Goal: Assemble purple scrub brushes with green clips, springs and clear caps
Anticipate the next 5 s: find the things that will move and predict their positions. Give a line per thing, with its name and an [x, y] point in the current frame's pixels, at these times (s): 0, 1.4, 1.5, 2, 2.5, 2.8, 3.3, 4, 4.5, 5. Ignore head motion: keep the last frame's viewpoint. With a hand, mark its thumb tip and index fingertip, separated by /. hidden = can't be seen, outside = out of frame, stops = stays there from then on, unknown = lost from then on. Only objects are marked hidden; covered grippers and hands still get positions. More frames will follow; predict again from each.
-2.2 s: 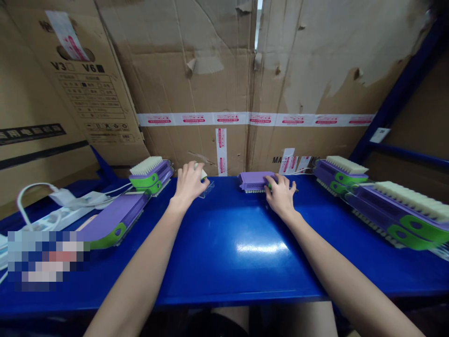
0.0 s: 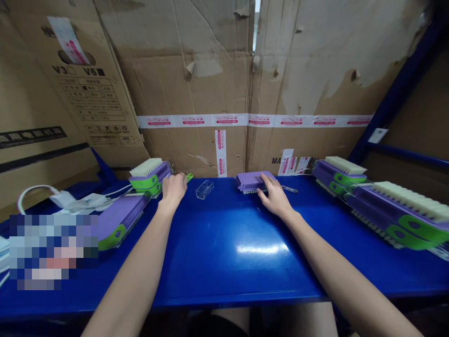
green plastic clip: [188, 178] [236, 193] [236, 190] [237, 196] [241, 199] [242, 199] [240, 193] [240, 194] stops
metal coil spring: hidden [249, 197] [248, 197] [255, 196] [271, 183] [271, 188] [270, 189] [264, 196] [262, 195] [258, 196]
left hand: [186, 179]/[186, 180] [240, 191]/[237, 198] [240, 187]/[239, 194] [236, 191]/[240, 189] [246, 196]/[245, 192] [245, 195]/[246, 192] [243, 194]/[238, 182] [242, 195]/[241, 185] [242, 198]/[243, 185] [243, 198]/[244, 186]
right hand: [259, 189]/[260, 174] [248, 198]/[242, 186] [247, 198]/[243, 191] [256, 181]/[253, 181] [251, 191]/[250, 185] [249, 190]/[249, 189] [247, 190]/[249, 187] [242, 200]/[242, 192] [243, 199]/[244, 194] [244, 200]/[240, 194]

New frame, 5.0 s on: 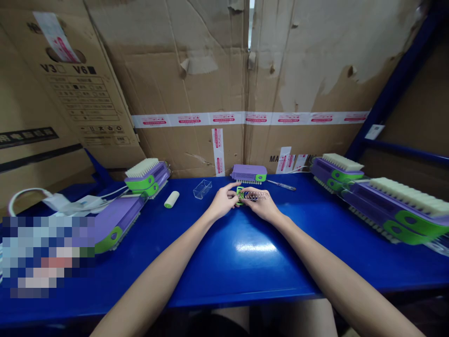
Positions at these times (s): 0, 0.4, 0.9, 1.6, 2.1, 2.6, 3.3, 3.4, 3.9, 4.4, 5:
metal coil spring: [256, 195] [253, 195] [255, 196] [251, 201] [253, 198] [248, 199] [252, 202] [252, 199] stops

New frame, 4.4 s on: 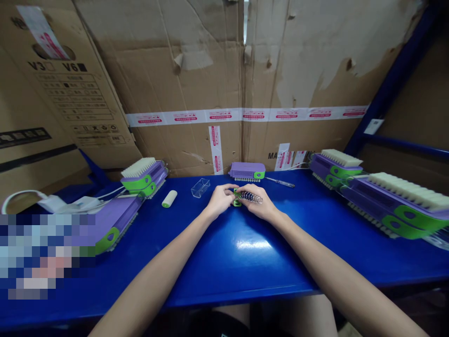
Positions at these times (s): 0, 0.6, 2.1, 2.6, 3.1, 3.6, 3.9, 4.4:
green plastic clip: [237, 198] [237, 197] [240, 201] [239, 198] [237, 193] [235, 194] [235, 191] [207, 177]
metal coil spring: [250, 197] [249, 196] [247, 201] [247, 197] [247, 190] [256, 184] [255, 184] [220, 164]
left hand: [234, 199]/[240, 188] [237, 197]/[241, 187] [240, 203]/[246, 191] [241, 202]/[242, 187] [241, 203]/[238, 184] [245, 204]/[241, 182] [243, 199]/[240, 183] [218, 181]/[206, 169]
right hand: [240, 199]/[236, 194] [241, 197]/[236, 193] [240, 199]/[241, 196] [240, 199]/[241, 196] [239, 193]/[238, 188] [241, 188]/[243, 186] [241, 188]/[243, 185] [253, 177]/[253, 165]

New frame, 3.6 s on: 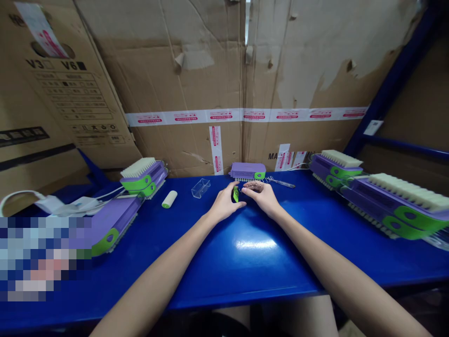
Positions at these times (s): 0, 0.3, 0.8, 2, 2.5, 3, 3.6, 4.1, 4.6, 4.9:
purple scrub brush: [248, 171] [248, 171] [247, 171] [249, 185] stops
green plastic clip: [236, 195] [235, 192] [207, 178] [226, 189] [226, 187] [227, 191] [226, 190] [227, 190] hidden hidden
metal coil spring: [257, 184] [256, 184] [220, 165] hidden hidden hidden hidden hidden hidden hidden
left hand: [246, 204]/[241, 183] [244, 200]/[241, 184] [219, 182]/[207, 169] [234, 201]/[230, 178] [233, 196]/[228, 179] [230, 186]/[226, 182] [228, 185]/[222, 181] [230, 185]/[227, 187] [226, 190]/[231, 188] [208, 181]/[204, 176]
right hand: [242, 189]/[244, 187] [242, 188]/[244, 185] [253, 178]/[254, 166] [249, 191]/[252, 175] [253, 192]/[252, 179] [253, 192]/[252, 180] [252, 193]/[250, 181] [252, 193]/[250, 181] [252, 192]/[252, 180] [255, 191]/[255, 179]

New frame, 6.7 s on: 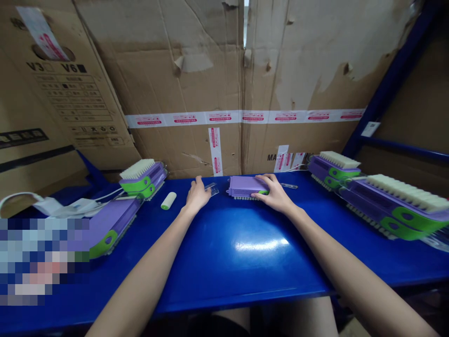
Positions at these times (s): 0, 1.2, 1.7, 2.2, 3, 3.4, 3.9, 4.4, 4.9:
clear plastic cap: [211, 190] [202, 191] stops
white pad with green base: [168, 200] hidden [187, 174] [203, 176] [223, 192] [223, 192] stops
left hand: [209, 188]/[201, 177] [181, 189]/[178, 188] [190, 174]/[184, 172] [206, 176]/[201, 172] [227, 192]/[228, 191] [228, 191]/[228, 190] [222, 182]/[223, 181] [226, 184]/[225, 180] [226, 184]/[224, 179]
right hand: [252, 194]/[254, 177] [254, 191]/[256, 176] [255, 191]/[257, 176] [260, 188]/[259, 175] [264, 184]/[261, 176] [263, 183]/[261, 176] [256, 192]/[257, 174] [252, 201]/[254, 177] [254, 193]/[255, 180]

